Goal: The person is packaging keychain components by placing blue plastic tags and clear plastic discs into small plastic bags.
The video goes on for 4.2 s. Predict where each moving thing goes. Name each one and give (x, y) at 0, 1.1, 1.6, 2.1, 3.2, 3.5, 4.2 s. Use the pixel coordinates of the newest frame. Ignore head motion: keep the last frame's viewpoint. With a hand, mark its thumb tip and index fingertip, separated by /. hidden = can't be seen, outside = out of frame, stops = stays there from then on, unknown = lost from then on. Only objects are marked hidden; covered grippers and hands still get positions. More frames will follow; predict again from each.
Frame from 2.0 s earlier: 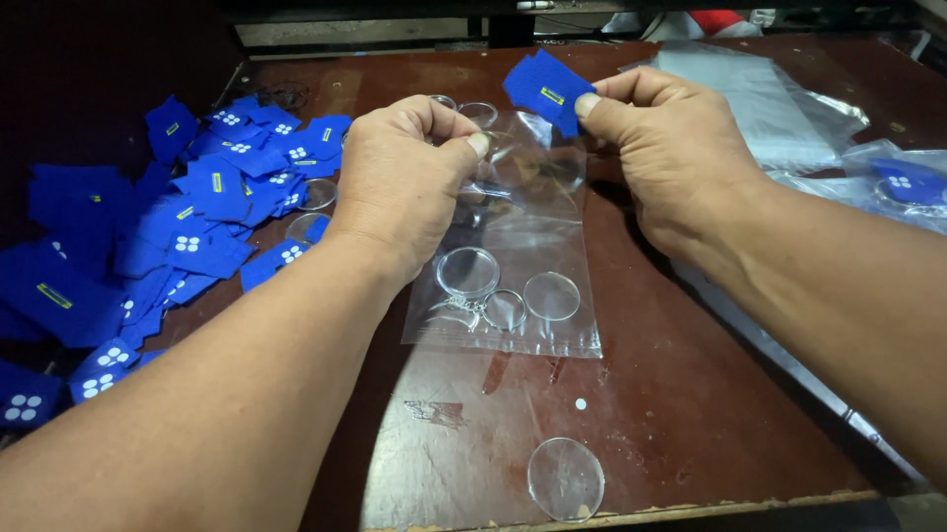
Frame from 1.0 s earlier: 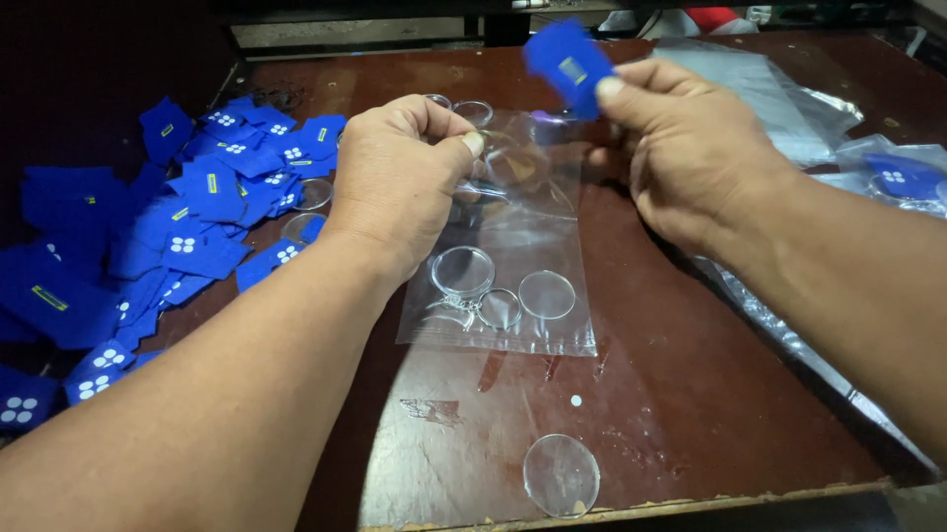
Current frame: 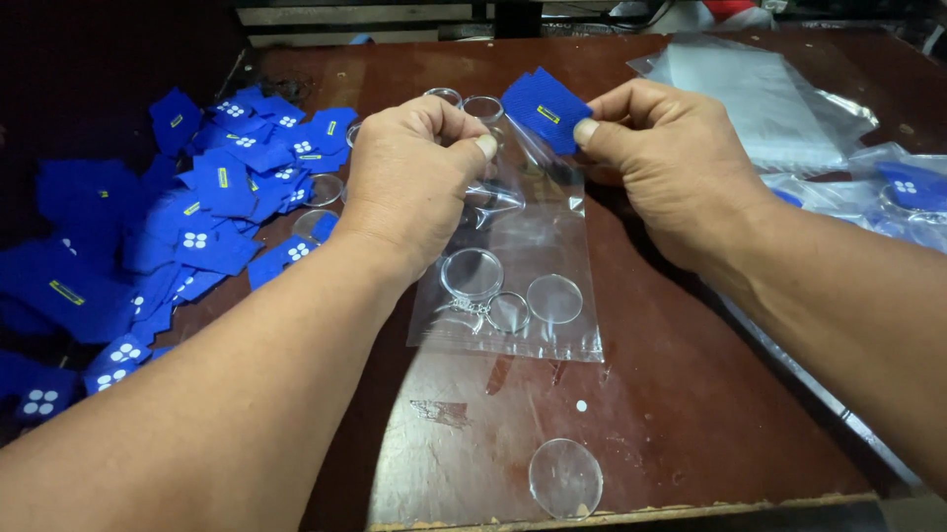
blue tag with yellow label: (546, 109) (552, 106) (553, 108) (539, 125) (522, 170) (522, 170) (579, 120)
right hand: (573, 130)/(579, 127) (577, 129)/(586, 130) (579, 130)/(582, 133) (585, 118)/(582, 108) (557, 165)/(544, 156) (563, 166)/(557, 156) (600, 139)/(619, 99)

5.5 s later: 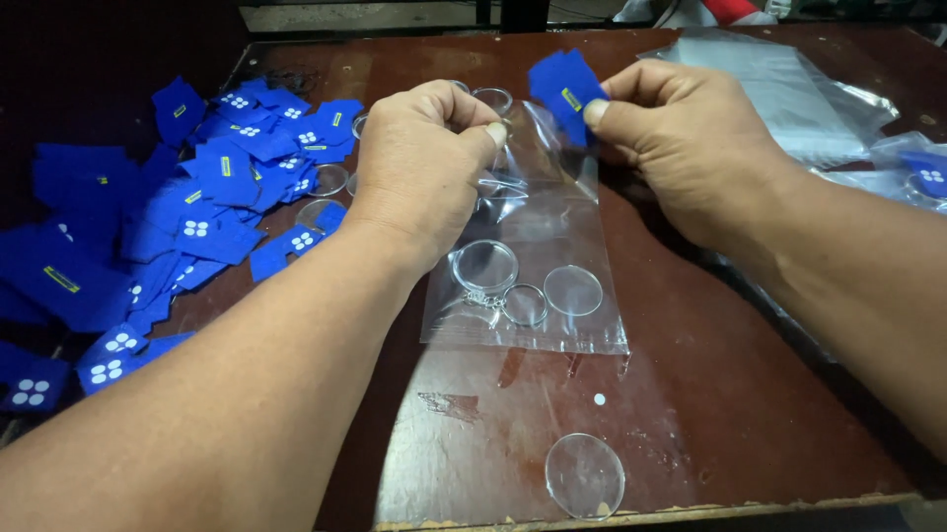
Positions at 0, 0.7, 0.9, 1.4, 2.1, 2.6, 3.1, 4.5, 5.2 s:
blue tag with yellow label: (567, 96) (582, 81) (571, 100) (571, 91) (565, 106) (563, 125) (566, 184) (633, 172) (659, 53)
right hand: (583, 111)/(597, 119) (595, 99)/(610, 96) (583, 114)/(597, 116) (586, 105)/(593, 109) (580, 124)/(587, 128) (577, 129)/(574, 112) (599, 118)/(599, 88) (633, 162)/(643, 172) (642, 59)/(650, 66)

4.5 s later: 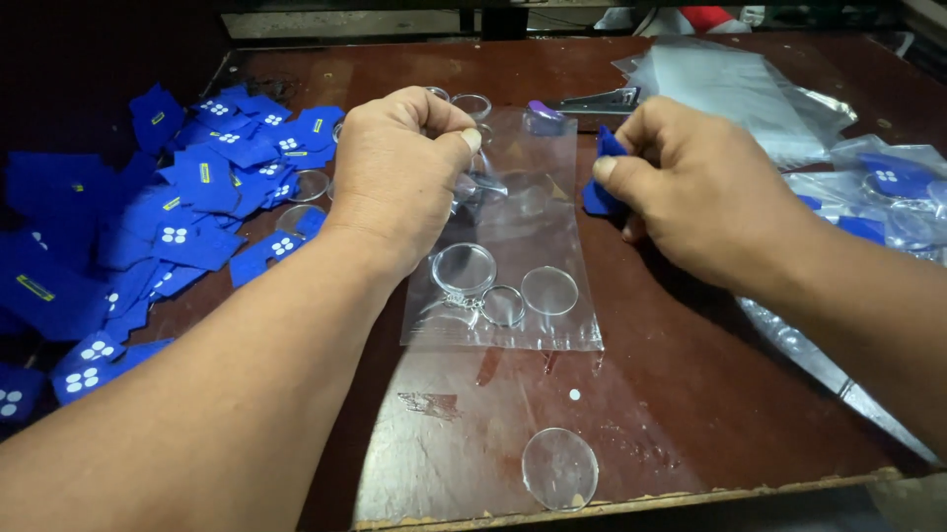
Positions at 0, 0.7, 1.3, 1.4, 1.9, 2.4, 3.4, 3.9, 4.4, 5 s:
blue tag with yellow label: (605, 174) (627, 59) (595, 84) (587, 86) (575, 84) (534, 101) (527, 113) (575, 200) (591, 201) (554, 62)
right hand: (605, 164)/(615, 174) (612, 66)/(619, 73) (598, 101)/(598, 89) (597, 102)/(584, 85) (597, 98)/(596, 85) (557, 110)/(569, 115) (552, 137)/(548, 126) (578, 116)/(582, 96) (569, 200)/(579, 194) (565, 53)/(575, 33)

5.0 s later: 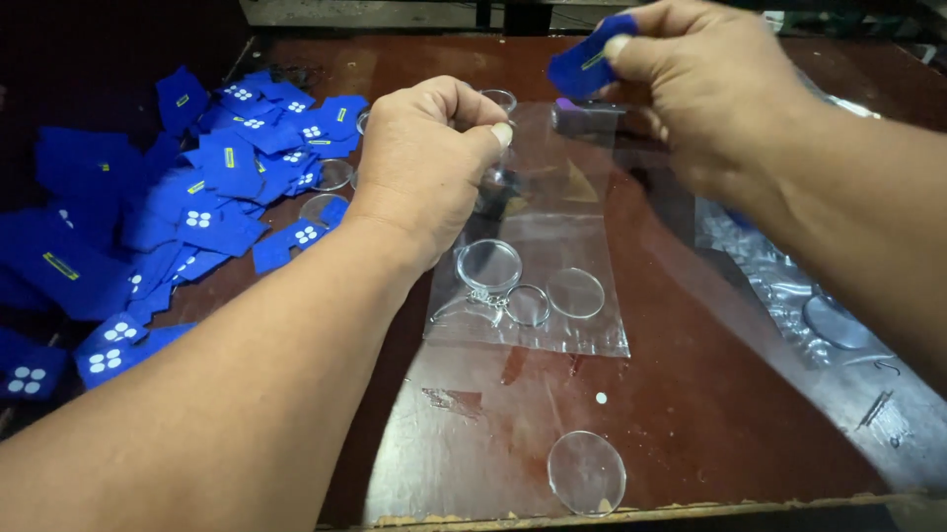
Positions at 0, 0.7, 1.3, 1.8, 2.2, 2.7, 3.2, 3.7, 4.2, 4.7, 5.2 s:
blue tag with yellow label: (589, 59) (606, 69) (572, 106) (551, 140) (551, 140) (574, 170) (613, 116) (640, 89) (634, 100) (643, 89) (584, 149)
clear plastic bag with keychain parts: (533, 235) (532, 236) (531, 237) (531, 236) (532, 236) (537, 237) (533, 217) (530, 209) (534, 213) (536, 228) (534, 208)
left hand: (500, 135)/(503, 136) (522, 130)/(509, 150) (525, 140)/(511, 152) (520, 141)/(512, 154) (516, 140)/(508, 150) (510, 135)/(502, 141) (499, 130)/(498, 117) (484, 129)/(491, 113) (513, 138)/(519, 108) (506, 173)/(506, 150) (496, 134)/(497, 113)
right hand: (600, 50)/(613, 29) (621, 71)/(645, 68) (600, 103)/(606, 101) (651, 74)/(637, 92) (584, 157)/(548, 134) (577, 166)/(569, 159) (618, 118)/(639, 102) (662, 95)/(681, 87) (640, 101)/(669, 95) (646, 101)/(669, 84) (589, 140)/(613, 133)

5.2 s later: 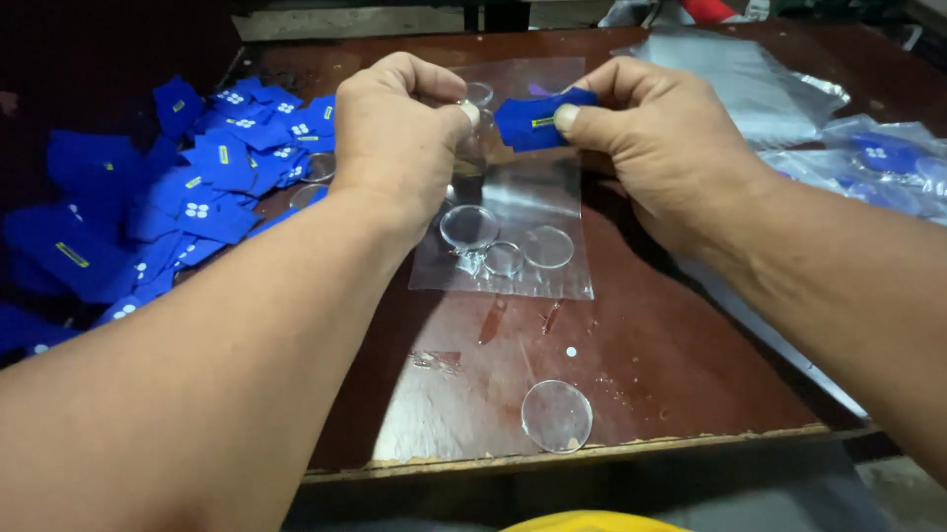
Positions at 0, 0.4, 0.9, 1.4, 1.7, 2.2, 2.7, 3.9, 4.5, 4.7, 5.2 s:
blue tag with yellow label: (540, 121) (538, 97) (575, 60) (558, 70) (559, 69) (552, 69) (533, 90) (568, 53) (578, 52) (575, 58) (543, 78)
clear plastic bag with keychain parts: (507, 186) (528, 171) (529, 181) (530, 187) (531, 186) (531, 186) (531, 190) (516, 179) stops
left hand: (467, 118)/(466, 98) (472, 119)/(466, 99) (484, 122)/(487, 108) (477, 127)/(475, 118) (476, 128)/(475, 121) (476, 125)/(472, 123) (475, 119)/(474, 122) (462, 108)/(467, 109) (479, 127)/(475, 118) (478, 134)/(477, 119) (467, 117)/(469, 107)
right hand: (552, 118)/(573, 110) (550, 93)/(575, 91) (591, 60)/(603, 53) (579, 73)/(593, 66) (580, 71)/(591, 69) (577, 74)/(585, 66) (552, 89)/(565, 84) (579, 82)/(598, 73) (586, 76)/(613, 72) (584, 79)/(602, 74) (556, 97)/(573, 91)

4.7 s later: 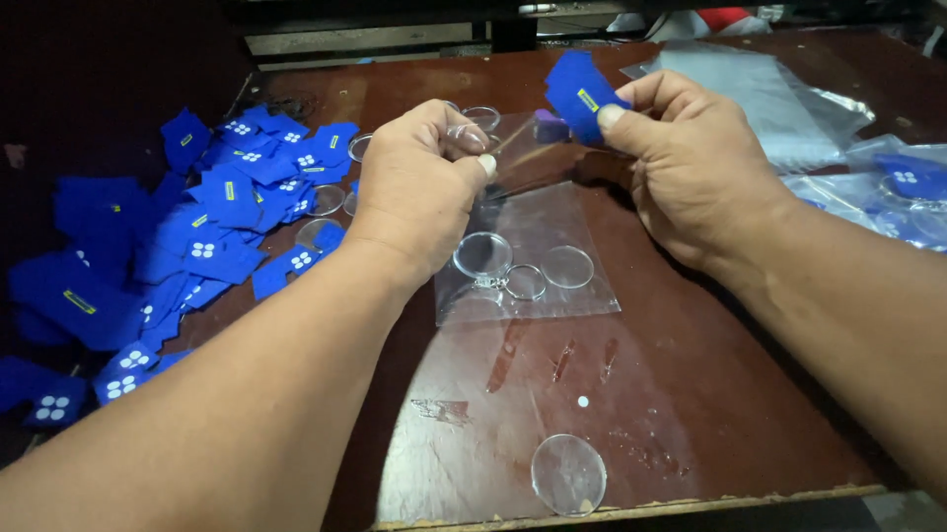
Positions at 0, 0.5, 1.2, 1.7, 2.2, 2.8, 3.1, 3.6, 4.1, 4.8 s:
blue tag with yellow label: (584, 98) (552, 118) (561, 113) (586, 91) (599, 67) (528, 98) (542, 93) (535, 95) (524, 82) (538, 140)
left hand: (485, 167)/(485, 152) (474, 150)/(476, 140) (467, 143)/(470, 143) (467, 145)/(471, 148) (482, 150)/(484, 162) (478, 139)/(480, 157) (473, 136)/(475, 160) (471, 136)/(477, 158) (471, 137)/(471, 159) (464, 133)/(469, 151)
right hand: (594, 110)/(613, 106) (566, 128)/(583, 122) (577, 124)/(595, 124) (604, 107)/(615, 102) (624, 83)/(632, 68) (551, 95)/(556, 99) (563, 95)/(568, 92) (555, 113)/(556, 104) (559, 91)/(562, 108) (579, 133)/(572, 102)

